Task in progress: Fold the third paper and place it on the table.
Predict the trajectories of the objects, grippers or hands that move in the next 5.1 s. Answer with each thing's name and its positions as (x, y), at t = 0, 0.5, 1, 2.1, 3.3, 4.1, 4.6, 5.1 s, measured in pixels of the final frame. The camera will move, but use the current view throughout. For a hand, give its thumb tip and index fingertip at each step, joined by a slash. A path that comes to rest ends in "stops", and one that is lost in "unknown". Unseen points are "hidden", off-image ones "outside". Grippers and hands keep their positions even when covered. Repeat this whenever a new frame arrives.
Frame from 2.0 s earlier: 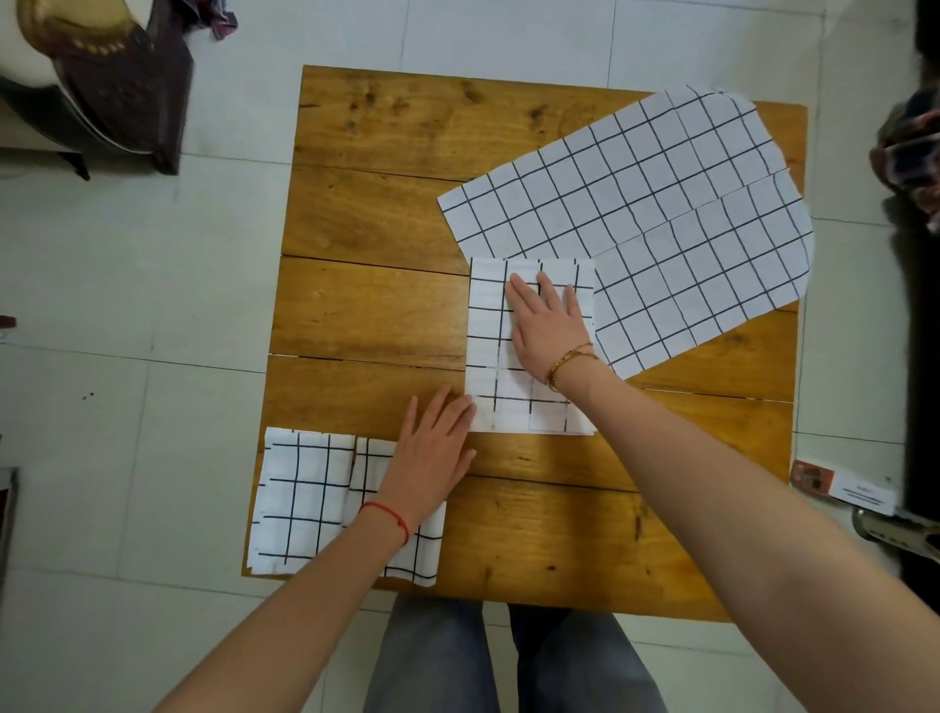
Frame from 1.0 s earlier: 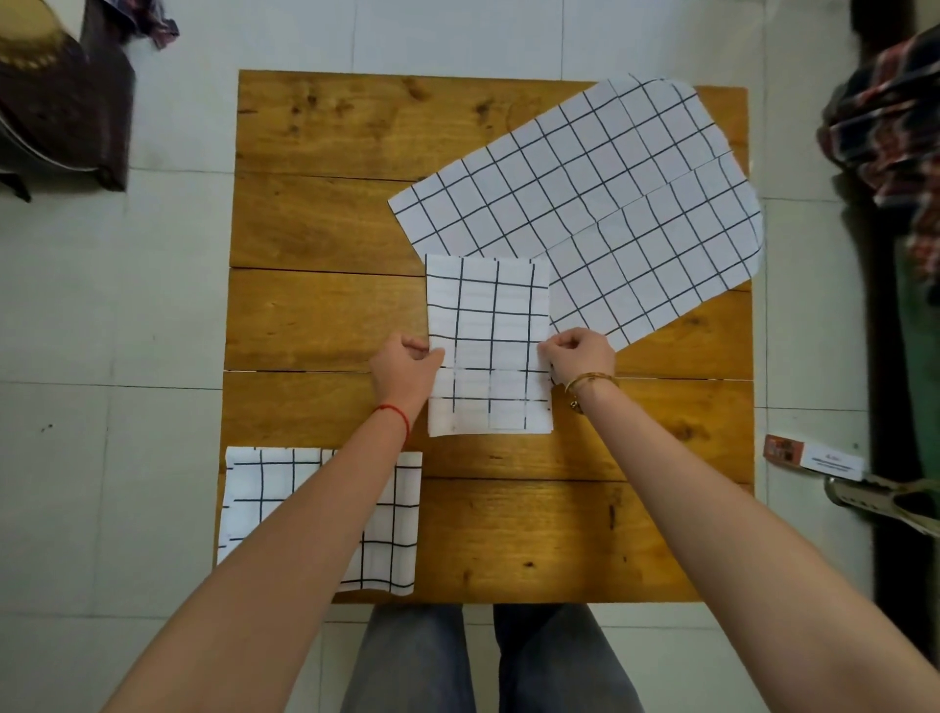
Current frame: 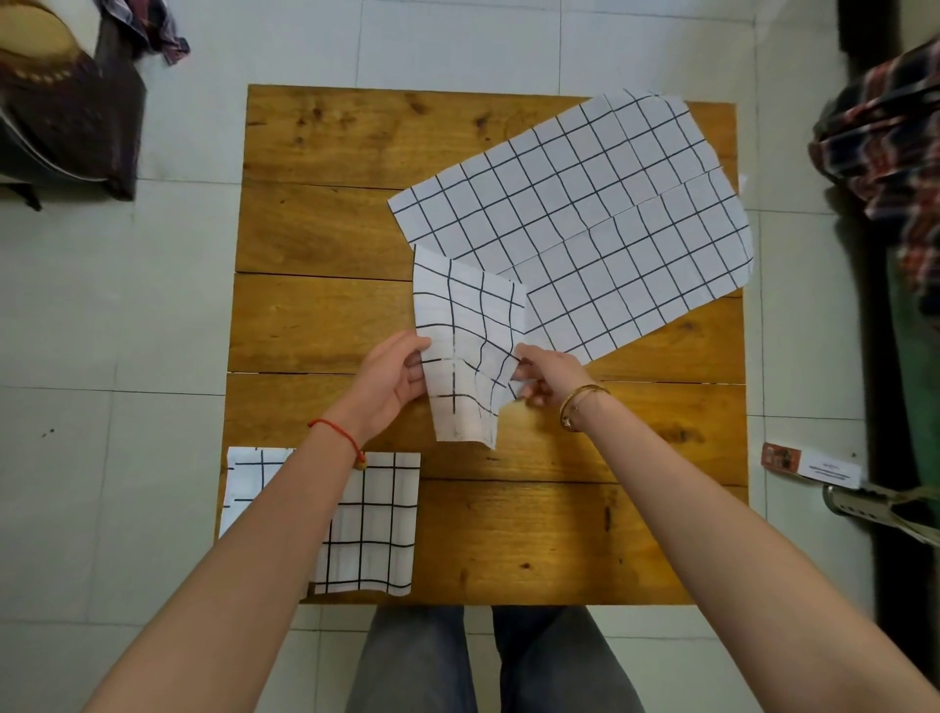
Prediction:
white grid-patterned paper: (470, 344) (461, 350) (471, 352) (489, 366) (488, 369) (487, 369) (482, 359) (481, 428)
left hand: (432, 342)/(441, 339) (412, 339)/(421, 337) (408, 345)/(412, 329) (442, 388)/(432, 329) (417, 446)/(433, 399) (440, 394)/(419, 392) (435, 373)/(416, 369) (445, 432)/(436, 422)
right hand: (515, 348)/(517, 365) (511, 341)/(518, 351) (528, 336)/(535, 320) (469, 369)/(457, 329) (515, 442)/(505, 414) (503, 320)/(500, 311) (516, 340)/(518, 336) (525, 421)/(529, 423)

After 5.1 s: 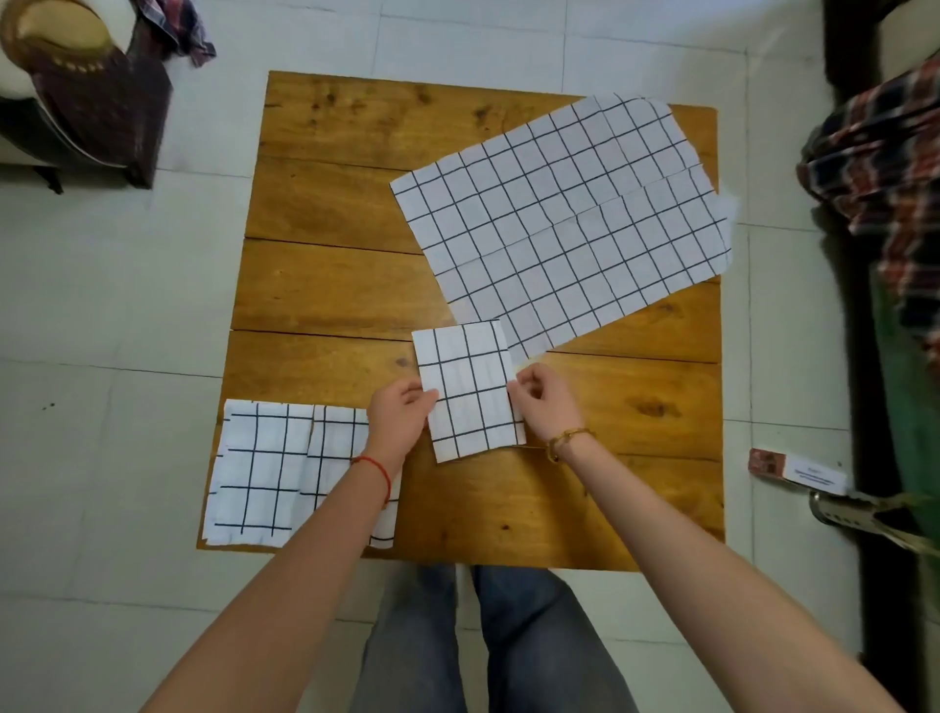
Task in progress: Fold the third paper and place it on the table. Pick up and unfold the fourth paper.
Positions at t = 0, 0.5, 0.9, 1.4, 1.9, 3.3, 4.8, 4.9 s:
white grid-patterned paper: (468, 391) (447, 478) (447, 483) (447, 492) stops
white grid-patterned paper: (566, 221) (566, 221) (566, 221) (566, 221) (566, 221) (530, 196) (516, 172) (515, 172)
left hand: (433, 390)/(426, 383) (409, 488)/(398, 454) (403, 499)/(393, 457) (394, 429)/(402, 403) (453, 322)/(461, 288) (422, 303)/(434, 277) (369, 185)/(372, 184) (359, 161)/(366, 158)
right hand: (510, 383)/(513, 384) (491, 483)/(492, 496) (490, 489)/(495, 502) (525, 402)/(531, 392) (500, 339)/(509, 308) (597, 329)/(594, 318) (635, 232)/(631, 238) (663, 211)/(660, 217)

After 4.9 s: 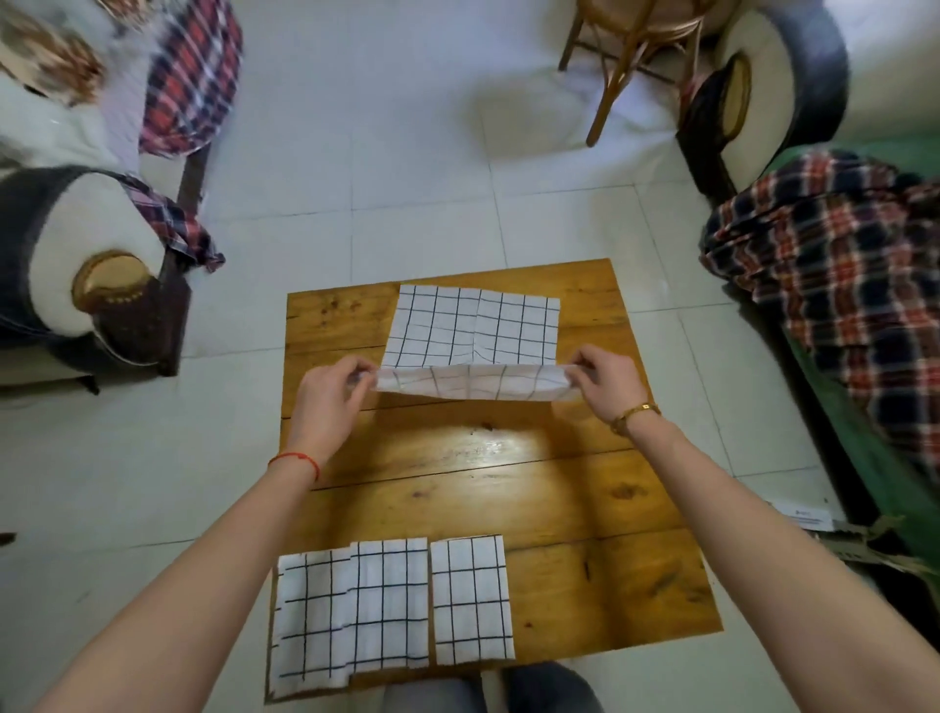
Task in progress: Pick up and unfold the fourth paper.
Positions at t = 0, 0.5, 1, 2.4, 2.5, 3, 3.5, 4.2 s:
white grid-patterned paper: (473, 345) (512, 376) (553, 458) (569, 503) (551, 488) (505, 432) (487, 398) (487, 412)
left hand: (373, 378)/(377, 374) (365, 369)/(368, 355) (303, 441)/(319, 414) (332, 340)/(355, 309) (342, 327)/(362, 300) (369, 310)/(380, 298) (371, 329)/(383, 323) (395, 426)/(409, 425)
right hand: (571, 367)/(570, 371) (675, 318)/(673, 322) (832, 331)/(821, 327) (775, 255)/(766, 250) (730, 257)/(725, 257) (624, 279)/(615, 279) (601, 295)/(591, 294) (597, 386)/(583, 387)

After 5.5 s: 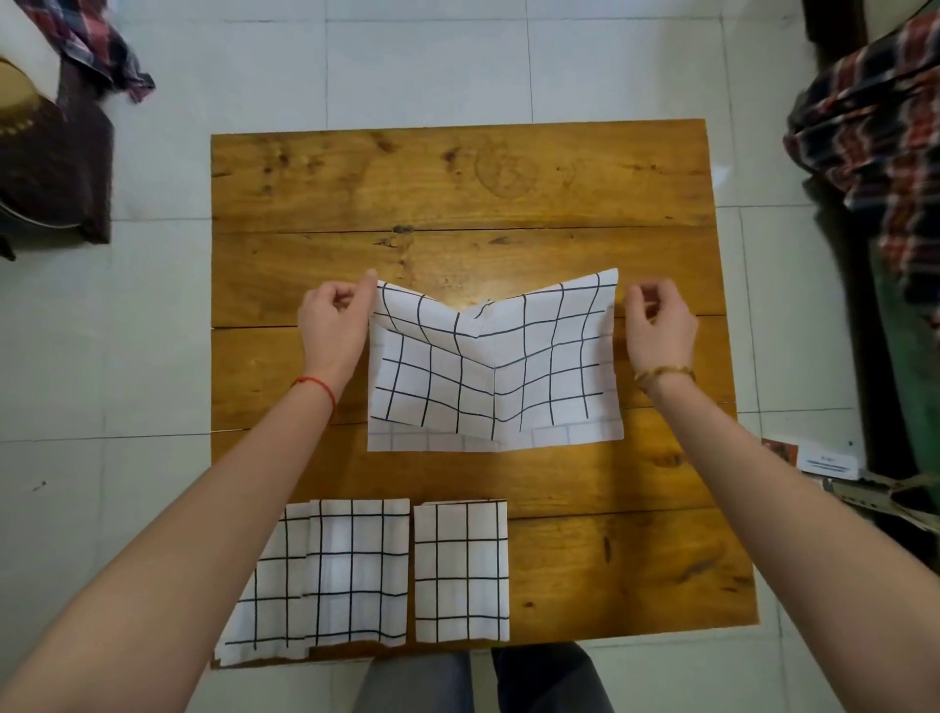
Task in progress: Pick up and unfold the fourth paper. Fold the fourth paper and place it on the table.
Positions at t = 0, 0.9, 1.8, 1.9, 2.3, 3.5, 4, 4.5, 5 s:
white grid-patterned paper: (495, 370) (491, 370) (487, 349) stops
left hand: (371, 272)/(369, 297) (368, 288)/(371, 312) (363, 290)/(350, 289) (371, 304)/(345, 297) (386, 325)/(367, 283) (395, 332)/(383, 282) (381, 360)/(352, 357) (392, 358)/(383, 370) (465, 357)/(457, 350)
right hand: (634, 287)/(629, 291) (601, 263)/(605, 274) (606, 255)/(618, 259) (593, 259)/(615, 257) (461, 305)/(456, 267) (581, 300)/(592, 266) (527, 353)/(522, 318) (502, 379)/(497, 333) (461, 380)/(444, 342)

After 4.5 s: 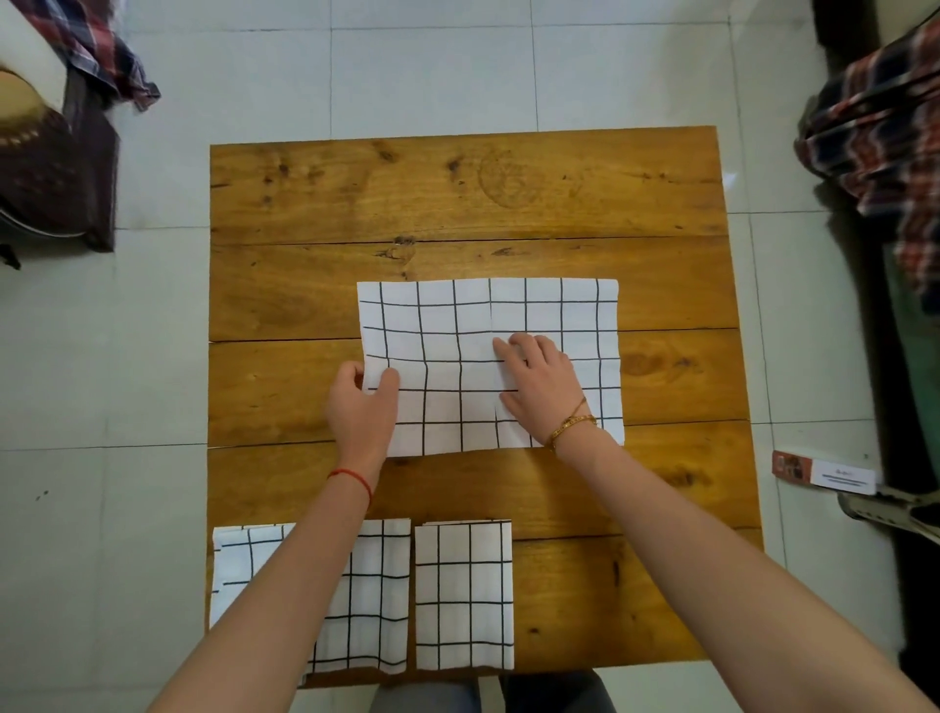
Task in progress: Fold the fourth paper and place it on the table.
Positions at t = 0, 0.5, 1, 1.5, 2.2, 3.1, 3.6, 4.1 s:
left hand: (393, 373)/(384, 386) (468, 375)/(459, 367) (516, 399)/(520, 368) (438, 349)/(434, 288) (443, 353)/(436, 291) (432, 499)/(440, 449) (429, 397)/(422, 386) (433, 381)/(431, 381)
right hand: (507, 395)/(501, 347) (464, 396)/(447, 356) (589, 342)/(571, 353) (482, 330)/(475, 291) (550, 326)/(553, 287) (497, 351)/(488, 310) (572, 365)/(583, 369) (553, 371)/(565, 373)

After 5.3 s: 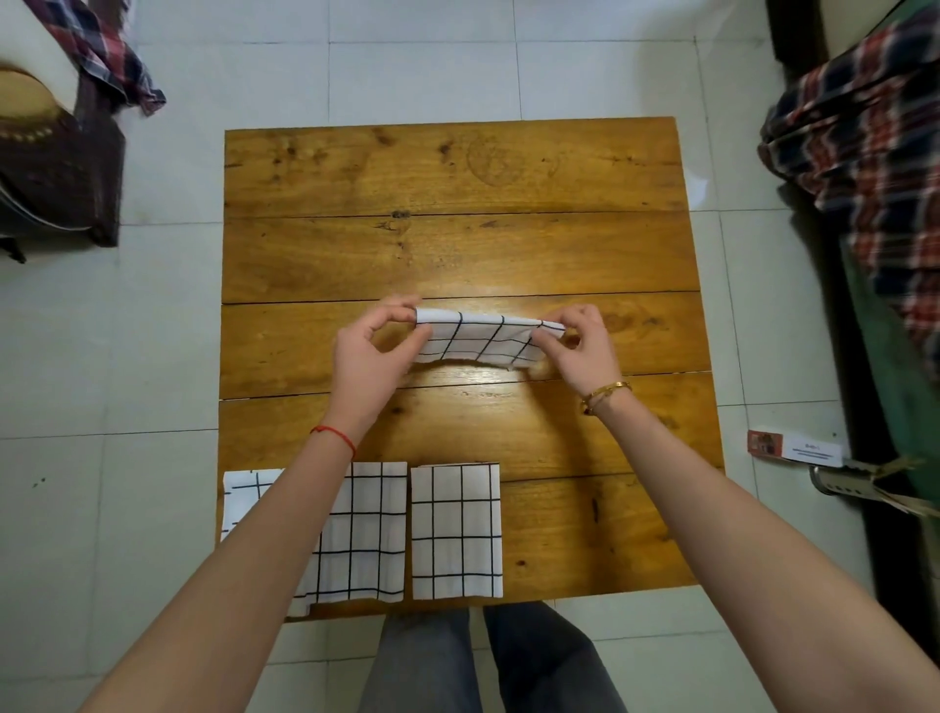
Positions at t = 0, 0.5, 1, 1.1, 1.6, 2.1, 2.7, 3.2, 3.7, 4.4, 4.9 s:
white grid-patterned paper: (485, 338) (489, 365) (488, 364) (488, 364) (488, 364) (488, 364) (488, 364) (483, 365) (489, 369) (531, 394) (540, 505)
left hand: (429, 329)/(421, 324) (434, 356)/(411, 328) (441, 376)/(436, 323) (434, 380)/(434, 329) (431, 381)/(433, 330) (421, 440)/(433, 404) (417, 439)/(431, 403) (433, 399)/(417, 400) (436, 383)/(425, 382) (505, 404)/(500, 398) (512, 515)/(490, 485)
right hand: (531, 333)/(536, 323) (523, 336)/(537, 321) (475, 354)/(466, 321) (465, 364)/(456, 329) (540, 362)/(539, 335) (466, 422)/(459, 397) (544, 418)/(535, 403) (496, 326)/(491, 316) (501, 334)/(497, 332) (561, 383)/(569, 383) (584, 500)/(585, 504)

